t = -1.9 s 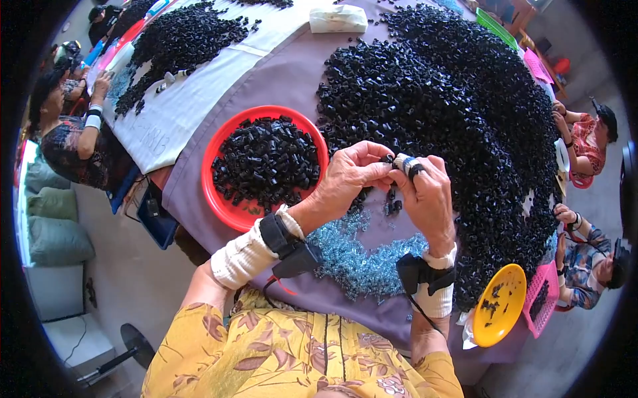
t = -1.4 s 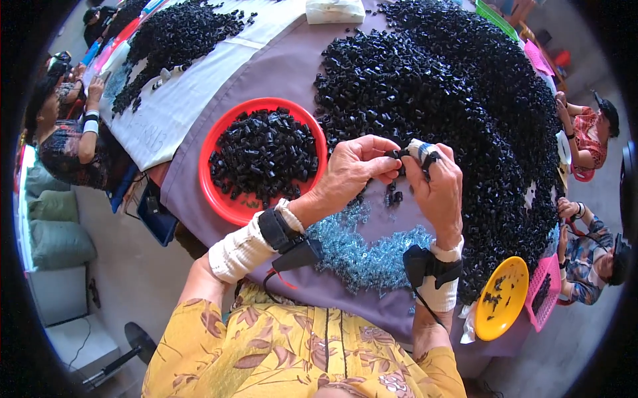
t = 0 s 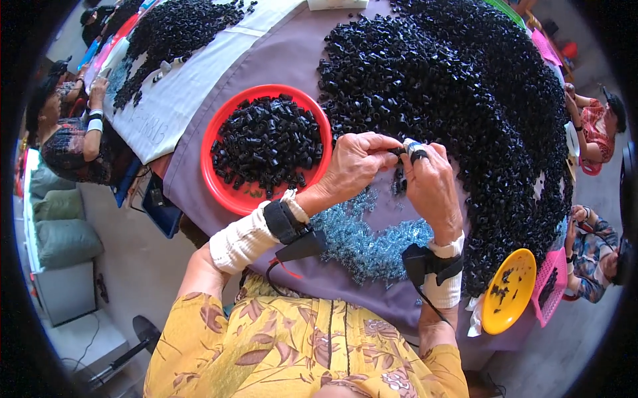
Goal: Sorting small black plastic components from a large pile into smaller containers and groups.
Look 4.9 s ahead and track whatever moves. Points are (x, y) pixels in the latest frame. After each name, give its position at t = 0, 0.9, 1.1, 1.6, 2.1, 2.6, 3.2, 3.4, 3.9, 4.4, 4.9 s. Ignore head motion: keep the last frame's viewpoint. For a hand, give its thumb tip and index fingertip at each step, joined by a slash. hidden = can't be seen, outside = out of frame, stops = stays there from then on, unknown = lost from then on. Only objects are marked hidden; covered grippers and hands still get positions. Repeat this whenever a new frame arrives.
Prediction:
left hand: (394, 157)/(401, 147) (387, 158)/(395, 148) (387, 161)/(395, 152) (391, 161)/(397, 154) (392, 152)/(399, 157) (388, 144)/(394, 164) (336, 122)/(349, 130) (287, 115)/(302, 129) (368, 153)/(373, 155) (394, 178)/(405, 157) (394, 177)/(399, 164)
right hand: (405, 158)/(408, 154) (405, 159)/(406, 159) (402, 162)/(404, 163) (404, 163)/(412, 160) (390, 164)/(410, 164) (388, 165)/(409, 170) (410, 176)/(419, 172) (410, 189)/(417, 186) (408, 186)/(415, 172) (403, 180)/(406, 165) (403, 173)/(402, 165)

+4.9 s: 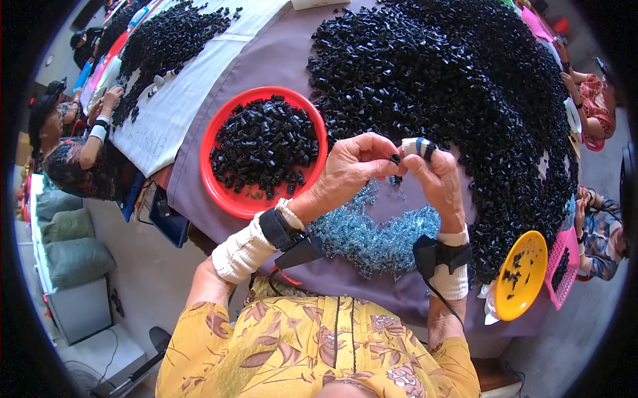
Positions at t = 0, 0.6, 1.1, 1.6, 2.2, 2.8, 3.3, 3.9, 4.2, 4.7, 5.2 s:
small black plastic piece: (395, 158) (386, 152) (393, 163) (392, 155) (392, 149) (365, 128) (369, 133) (367, 135) (368, 137) (369, 136) (367, 141)
left hand: (392, 167)/(395, 153) (385, 159)/(384, 151) (392, 169)/(394, 157) (388, 161)/(396, 150) (388, 157)/(395, 146) (362, 134)/(365, 126) (369, 139)/(369, 131) (367, 140)/(367, 133) (368, 143)/(368, 136) (370, 141)/(369, 133) (367, 144)/(364, 137)
right hand: (401, 161)/(399, 153) (403, 197)/(412, 195) (400, 169)/(405, 161) (396, 159)/(402, 151) (396, 151)/(400, 139) (379, 190)/(382, 184) (414, 170)/(415, 163) (379, 177)/(386, 172) (389, 170)/(398, 166) (392, 163)/(395, 158) (381, 177)/(386, 176)

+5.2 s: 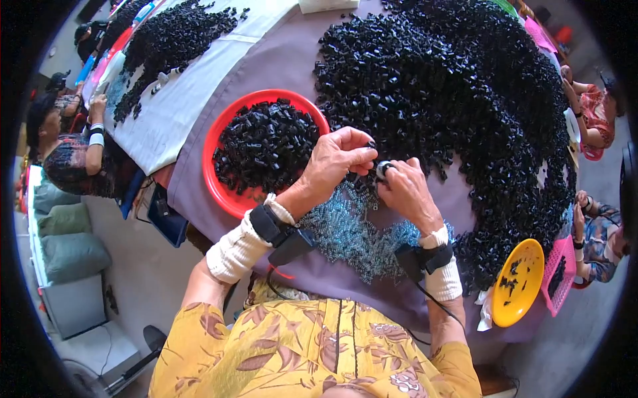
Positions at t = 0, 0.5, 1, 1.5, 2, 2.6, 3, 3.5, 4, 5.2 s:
small black plastic piece: (372, 146) (393, 144) (394, 139) (395, 137) (400, 140) (396, 143) (394, 146) (395, 146) (398, 147) (390, 151)
small black plastic piece: hidden (401, 153) (403, 145) (413, 142) (409, 140) (405, 141) (402, 145) (403, 146) (406, 146) (397, 150)
left hand: (372, 149)/(369, 142) (389, 147)/(393, 141) (393, 144)/(393, 133) (395, 142)/(396, 132) (401, 147)/(405, 135) (394, 151)/(402, 137) (393, 153)/(400, 141) (393, 153)/(398, 141) (396, 156)/(402, 146) (386, 159)/(393, 148)
right hand: (384, 182)/(389, 181) (401, 159)/(407, 148) (406, 151)/(410, 142) (411, 148)/(418, 140) (408, 147)/(415, 135) (409, 146)/(414, 133) (406, 151)/(412, 139) (406, 152)/(411, 138) (409, 152)/(413, 145) (401, 156)/(405, 153)

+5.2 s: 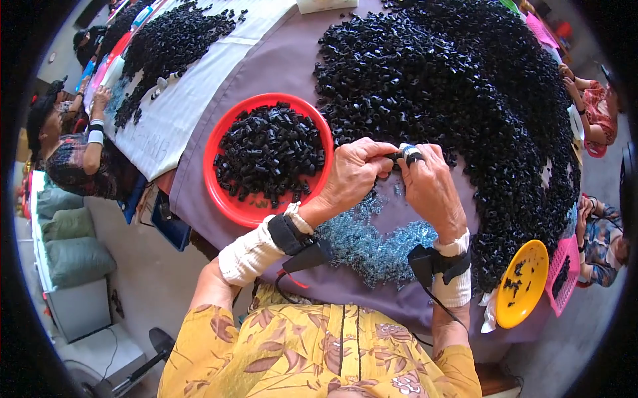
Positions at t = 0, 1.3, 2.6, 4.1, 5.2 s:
left hand: (388, 164)/(395, 153) (387, 150)/(401, 161) (294, 124)/(311, 130) (389, 173)/(393, 177) (401, 166)/(403, 171)
right hand: (403, 161)/(407, 158) (392, 163)/(408, 164) (418, 176)/(429, 175) (413, 184)/(419, 182) (411, 178)/(418, 178)

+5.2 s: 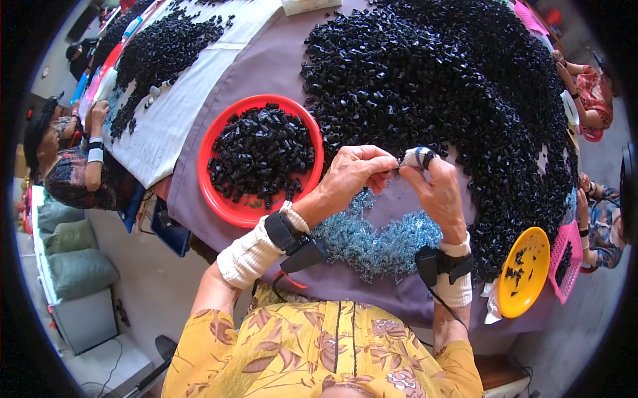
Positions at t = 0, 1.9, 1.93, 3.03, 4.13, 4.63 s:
small black plastic piece: (398, 165) (385, 144) (385, 144) (372, 143) (386, 145) (395, 142)
small black plastic piece: hidden hidden hidden hidden (394, 151) (405, 140)
left hand: (391, 158)/(394, 164) (383, 149)/(388, 139) (383, 150)/(389, 140) (371, 148)/(373, 140) (385, 152)/(387, 142) (392, 148)/(395, 136)
right hand: (402, 170)/(409, 170) (395, 147)/(403, 145) (395, 147)/(403, 145) (402, 171)/(408, 170) (400, 156)/(399, 150) (404, 148)/(411, 138)

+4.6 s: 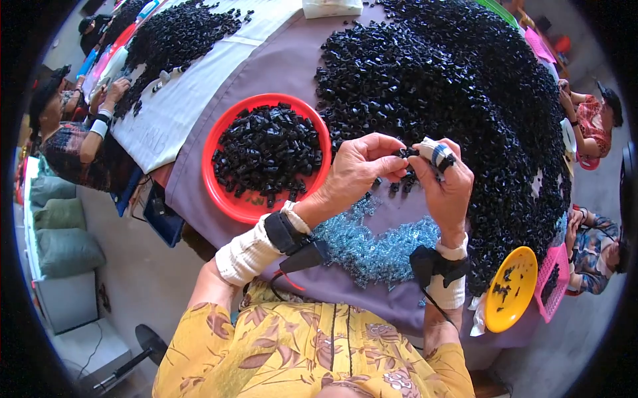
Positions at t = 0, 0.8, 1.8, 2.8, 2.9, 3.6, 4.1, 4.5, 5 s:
small black plastic piece: (403, 153) (400, 155) (397, 162) (398, 173) (396, 173) hidden hidden hidden hidden
small black plastic piece: (413, 152) (408, 155) (403, 161) (403, 177) (401, 177) hidden hidden hidden hidden
left hand: (400, 158)/(402, 148) (399, 163)/(405, 151) (392, 167)/(401, 157) (387, 161)/(394, 175) (385, 162)/(392, 178) (286, 141)/(297, 150) (263, 144)/(272, 158) (279, 149)/(288, 164) (266, 138)/(275, 153)
right hand: (411, 160)/(418, 151) (410, 162)/(416, 155) (407, 169)/(409, 163) (390, 174)/(401, 172) (389, 176)/(399, 173) (341, 187)/(351, 171) (296, 218)/(298, 217) (307, 207)/(312, 208) (287, 217)/(292, 216)

